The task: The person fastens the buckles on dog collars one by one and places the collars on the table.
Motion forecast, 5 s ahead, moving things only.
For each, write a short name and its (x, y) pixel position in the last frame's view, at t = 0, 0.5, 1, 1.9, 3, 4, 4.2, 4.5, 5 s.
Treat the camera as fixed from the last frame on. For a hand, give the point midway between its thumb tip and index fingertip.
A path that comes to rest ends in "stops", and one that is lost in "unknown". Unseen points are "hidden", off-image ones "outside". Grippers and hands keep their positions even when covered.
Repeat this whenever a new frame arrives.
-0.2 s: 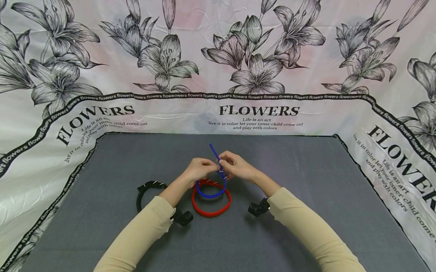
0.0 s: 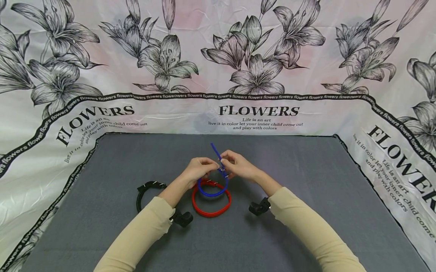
right hand: (224, 160) (225, 161) (227, 159) (228, 156) (228, 152) (232, 163) (231, 164) (229, 163) (227, 159)

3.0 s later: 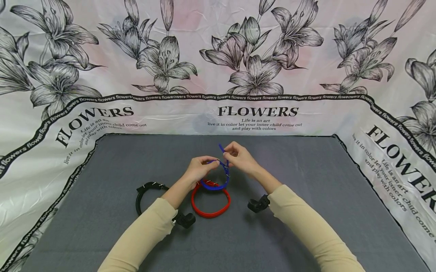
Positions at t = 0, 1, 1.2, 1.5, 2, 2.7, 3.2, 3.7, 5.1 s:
blue dog collar: (215, 175) (212, 175) (211, 176) (211, 176) (213, 175) (214, 175) (216, 174) (219, 175) (237, 176)
left hand: (223, 161) (222, 160) (222, 161) (222, 161) (222, 160) (223, 159) (222, 157) (221, 161) (231, 167)
right hand: (227, 153) (230, 163) (230, 164) (228, 164) (226, 159) (225, 161) (224, 161) (226, 162) (246, 167)

